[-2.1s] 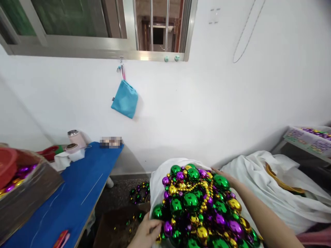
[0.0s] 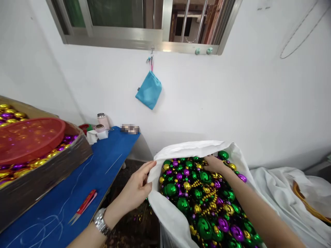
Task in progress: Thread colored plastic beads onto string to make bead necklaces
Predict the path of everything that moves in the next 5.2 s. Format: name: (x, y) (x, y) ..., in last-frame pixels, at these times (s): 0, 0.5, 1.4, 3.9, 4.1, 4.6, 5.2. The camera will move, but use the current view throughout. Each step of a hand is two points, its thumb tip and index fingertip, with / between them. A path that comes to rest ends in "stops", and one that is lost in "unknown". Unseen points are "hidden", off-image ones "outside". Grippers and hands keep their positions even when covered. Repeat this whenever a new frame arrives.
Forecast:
white sack of bead necklaces: (202, 196) (205, 198) (206, 207) hidden hidden hidden hidden
white thread: (41, 227) (41, 227) (41, 227) (41, 227) (44, 240) (36, 245) outside
left hand: (150, 184)/(157, 162) (160, 189)/(168, 166) (163, 201)/(167, 181) outside outside outside outside
right hand: (201, 162)/(201, 156) (196, 164)/(196, 160) (243, 175)/(249, 173) (53, 219)/(54, 218) (54, 229)/(58, 220) (88, 220)/(94, 215) (62, 247)/(64, 241)

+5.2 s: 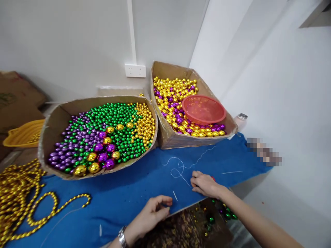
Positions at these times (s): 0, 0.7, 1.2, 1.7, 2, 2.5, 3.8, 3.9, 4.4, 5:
long gold bead strand: (21, 196) (21, 196) (21, 196) (21, 196) outside outside outside outside outside outside
white thread: (178, 171) (172, 166) (171, 170) (171, 172) (171, 177) (184, 182) (174, 182) stops
left hand: (170, 208)/(173, 200) (123, 193)/(127, 184) outside/(66, 236) outside outside (140, 206)/(139, 203) (140, 198)/(141, 198) (140, 198)/(141, 201) (141, 206)/(142, 208) (141, 202)/(145, 202)
right hand: (193, 189)/(195, 187) (163, 184)/(157, 181) (159, 204)/(153, 199) (154, 221)/(149, 212) (145, 232)/(137, 232) (146, 204)/(140, 204) (145, 201)/(134, 197) (145, 203)/(135, 200) (147, 196)/(147, 197) (145, 203)/(141, 198)

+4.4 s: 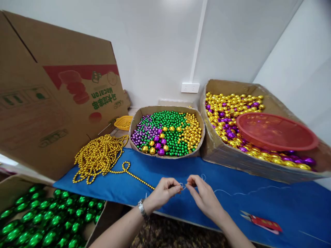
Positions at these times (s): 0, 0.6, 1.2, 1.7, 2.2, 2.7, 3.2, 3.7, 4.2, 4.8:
long gold bead strand: (98, 156) (100, 156) (99, 156) (99, 157) (104, 154) (108, 153) (105, 155) (105, 155) (105, 156) (104, 153)
white thread: (216, 191) (215, 190) (223, 191) (216, 191) (208, 186) (208, 186) (208, 186) (208, 186) (208, 186) (234, 187)
short gold bead strand: hidden hidden hidden hidden hidden hidden hidden hidden (191, 174) (224, 177)
left hand: (183, 187)/(181, 192) (183, 185)/(185, 189) (181, 182)/(182, 187) (178, 188)/(179, 189) (153, 194)/(154, 195) (145, 193)/(146, 194) (144, 194)/(146, 195) (142, 195)/(144, 195) (156, 179)/(155, 183) (145, 170)/(142, 174)
right hand: (188, 184)/(188, 184) (186, 188)/(183, 184) (203, 174)/(200, 174) (183, 187)/(175, 181) (210, 198)/(210, 202) (216, 206)/(218, 212) (216, 209)/(217, 213) (216, 208)/(216, 210) (176, 186)/(173, 175) (252, 186)/(253, 181)

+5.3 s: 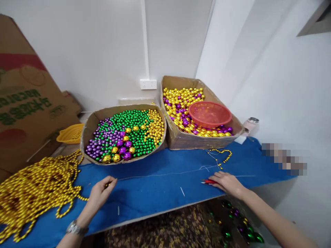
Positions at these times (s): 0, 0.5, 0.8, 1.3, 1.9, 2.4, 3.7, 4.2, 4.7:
long gold bead strand: (36, 189) (29, 192) (25, 194) (23, 193) (83, 174) stops
white thread: (207, 167) (207, 167) (207, 167) (207, 167) (217, 162) (226, 183) (232, 181) (229, 163) (226, 150)
short gold bead strand: (226, 154) (226, 154) (226, 154) (226, 154) (226, 154) (220, 155) (221, 156) (195, 152) (192, 152)
pink thread snips: (211, 183) (208, 182) (181, 176) (171, 168) (194, 170) (231, 237) (238, 191) (223, 174) (226, 175)
left hand: (116, 180)/(112, 187) (115, 181)/(112, 188) (115, 181)/(113, 188) (110, 175)/(108, 178) (146, 174)/(147, 168) (216, 203)/(220, 206) (227, 181)/(226, 184) (193, 151)/(189, 146) (196, 178)/(197, 175)
right hand: (210, 181)/(207, 179) (212, 182)/(206, 181) (184, 177)/(178, 172) (173, 170)/(173, 168) (189, 173)/(188, 169) outside/(225, 246) (242, 195)/(238, 191) (224, 178)/(226, 172) outside

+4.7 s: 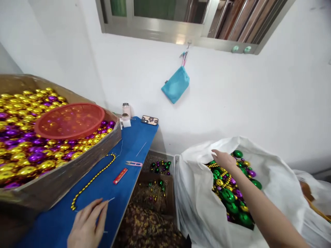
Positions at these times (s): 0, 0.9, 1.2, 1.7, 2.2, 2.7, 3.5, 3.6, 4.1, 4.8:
white sack of bead necklaces: (233, 193) (231, 178) (220, 170) (230, 186) (238, 185) (241, 192) (197, 167) (197, 167) hidden hidden
white thread: (119, 148) (102, 214) (102, 214) (102, 214) (102, 214) (102, 214) (102, 214) (102, 214) (102, 214) (67, 240)
left hand: (105, 209)/(106, 201) (191, 186)/(187, 188) (186, 198)/(194, 190) (194, 204)/(192, 180) (210, 209)/(208, 181) (224, 220)/(211, 182) unknown
right hand: (209, 152)/(210, 150) (215, 143)/(212, 145) (194, 124)/(194, 122) (241, 153)/(243, 148) unknown

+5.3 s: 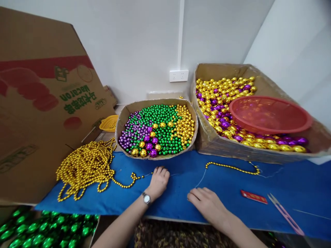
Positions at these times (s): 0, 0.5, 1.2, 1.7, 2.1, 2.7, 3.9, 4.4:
long gold bead strand: (85, 167) (79, 171) (81, 169) (81, 169) (81, 171) (77, 172) stops
white thread: (202, 179) (180, 180) (177, 174) (182, 181) (177, 180) (176, 175) (174, 176) (174, 177)
short gold bead strand: (233, 167) (236, 168) (234, 168) (238, 177) (232, 178) (207, 177) stops
left hand: (167, 175)/(170, 177) (177, 184)/(176, 185) (173, 174)/(172, 179) (177, 180)/(175, 186) (175, 180)/(176, 185) (174, 177)/(174, 180) (177, 182)/(177, 188) (176, 184)/(179, 191)
right hand: (192, 195)/(190, 200) (185, 180)/(181, 182) (176, 190)/(173, 190) (190, 176)/(186, 174) (181, 183)/(175, 179) (184, 179)/(178, 175) (181, 185)/(175, 180) (180, 184)/(175, 184)

